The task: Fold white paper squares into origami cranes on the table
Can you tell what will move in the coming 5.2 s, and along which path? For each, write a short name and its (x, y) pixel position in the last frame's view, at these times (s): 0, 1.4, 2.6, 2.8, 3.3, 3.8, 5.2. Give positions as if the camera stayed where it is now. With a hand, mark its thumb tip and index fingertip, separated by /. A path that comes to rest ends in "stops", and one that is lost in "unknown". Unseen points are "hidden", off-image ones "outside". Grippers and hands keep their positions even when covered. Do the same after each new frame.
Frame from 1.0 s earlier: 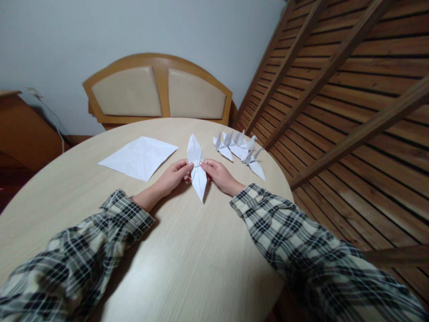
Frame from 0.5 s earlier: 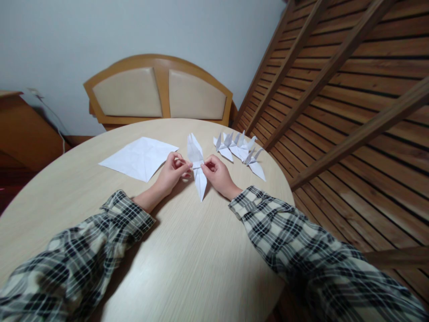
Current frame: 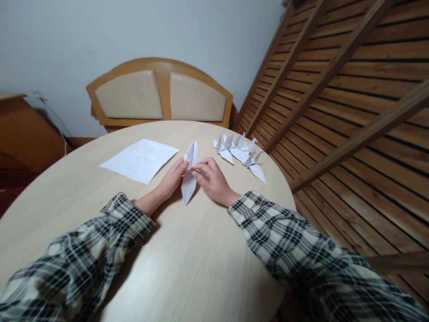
white origami paper crane: (190, 171) (193, 163) (196, 167) (195, 170) (198, 180) (199, 186) (194, 158)
left hand: (190, 163)/(192, 166) (196, 170)/(197, 171) (200, 173)/(200, 177) (197, 170)/(196, 179) (200, 175)/(197, 184) (202, 179)/(195, 189) (195, 165)/(199, 177)
right hand: (194, 174)/(191, 171) (199, 169)/(202, 173) (198, 171)/(202, 174) (197, 173)/(205, 176) (197, 170)/(196, 177) (200, 167)/(202, 177) (200, 171)/(199, 171)

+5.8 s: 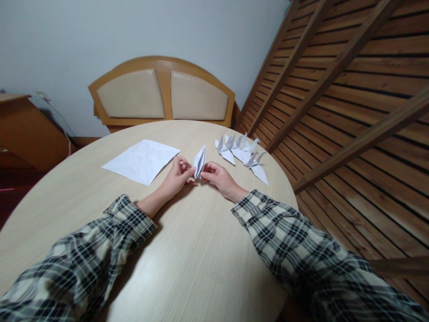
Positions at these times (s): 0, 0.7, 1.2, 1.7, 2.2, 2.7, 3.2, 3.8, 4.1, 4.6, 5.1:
white origami paper crane: (199, 164) (196, 165) (199, 161) (198, 162) (198, 163) (197, 170) (197, 177) (200, 167) (198, 165) stops
left hand: (197, 169)/(190, 166) (203, 174)/(201, 170) (199, 171)/(199, 172) (197, 171)/(197, 173) (196, 171)/(191, 163) (197, 169)/(196, 174) (198, 172)/(196, 178) (202, 175)/(201, 177) (200, 172)/(199, 174) stops
right hand: (199, 174)/(201, 172) (200, 173)/(201, 172) (199, 172)/(196, 167) (200, 172)/(202, 166) (200, 172)/(205, 168) (197, 178)/(197, 168) (198, 173)/(203, 178) (203, 167)/(206, 158) (201, 172)/(202, 156) (201, 173)/(201, 163) (201, 173)/(196, 169)

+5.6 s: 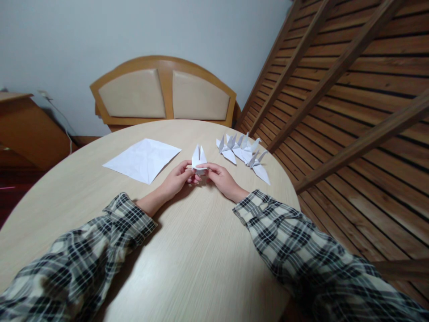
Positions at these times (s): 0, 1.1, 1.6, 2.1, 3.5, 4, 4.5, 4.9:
right hand: (205, 172)/(197, 168) (206, 172)/(200, 173) (203, 171)/(204, 167) (204, 170)/(208, 160) (203, 168)/(206, 171) (201, 171)/(205, 168) (198, 175)/(195, 168) (201, 171)/(202, 166)

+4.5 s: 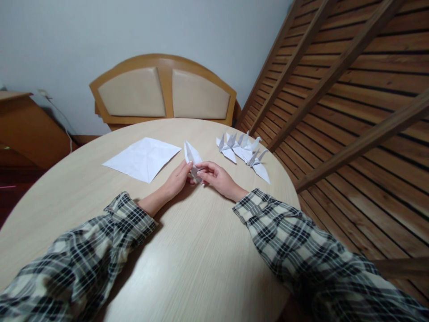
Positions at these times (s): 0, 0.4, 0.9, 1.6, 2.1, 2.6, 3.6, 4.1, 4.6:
white origami paper crane: (193, 164) (195, 165) (200, 168) stops
left hand: (194, 163)/(196, 169) (198, 169)/(200, 168) (202, 173)/(201, 176) (202, 173)/(203, 173) (200, 172)/(201, 171) (197, 174)/(200, 169) (200, 172)/(199, 174) stops
right hand: (198, 174)/(195, 167) (201, 171)/(202, 166) (203, 169)/(206, 163) (202, 171)/(202, 162) (203, 172)/(201, 170) (206, 173)/(201, 171) (208, 173)/(201, 176) (201, 169)/(209, 168) (201, 169)/(207, 174)

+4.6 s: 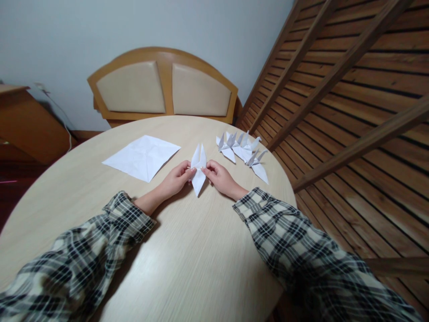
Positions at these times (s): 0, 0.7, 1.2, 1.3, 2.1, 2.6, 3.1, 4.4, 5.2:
white origami paper crane: (198, 169) (200, 169) (202, 171) (202, 171) (205, 180) (205, 191) stops
left hand: (198, 170)/(195, 174) (198, 169)/(194, 175) (199, 171)/(194, 178) (199, 172)/(194, 178) (203, 179)/(196, 186) (196, 170)/(197, 169) (196, 174)/(197, 171) stops
right hand: (200, 168)/(206, 173) (202, 167)/(209, 173) (199, 172)/(198, 172) (199, 173)/(197, 173) (202, 168)/(203, 172) (195, 177)/(193, 181) (194, 180)/(191, 183) (195, 174)/(196, 180) (197, 171)/(196, 176)

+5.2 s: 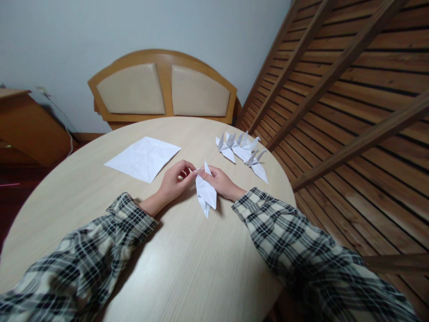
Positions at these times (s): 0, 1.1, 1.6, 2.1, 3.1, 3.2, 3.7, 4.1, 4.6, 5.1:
white origami paper crane: (206, 191) (207, 192) (204, 185) (201, 174) (193, 165) (194, 166) (199, 168) (199, 168) (199, 169) (203, 171)
left hand: (196, 173)/(195, 173) (197, 174)/(193, 182) (193, 169)/(191, 177) (188, 164)/(185, 177) (187, 162)/(187, 171) (189, 164)/(190, 171) (191, 171)/(191, 176) (190, 171)/(193, 174) (193, 169)/(193, 176) (196, 168)/(195, 178)
right hand: (197, 172)/(196, 177) (199, 172)/(199, 178) (199, 169)/(197, 175) (202, 167)/(202, 171) (206, 162)/(200, 171) (205, 163)/(201, 171) (202, 166)/(199, 165) (204, 162)/(201, 165) (203, 164)/(200, 171) (204, 164)/(202, 170)

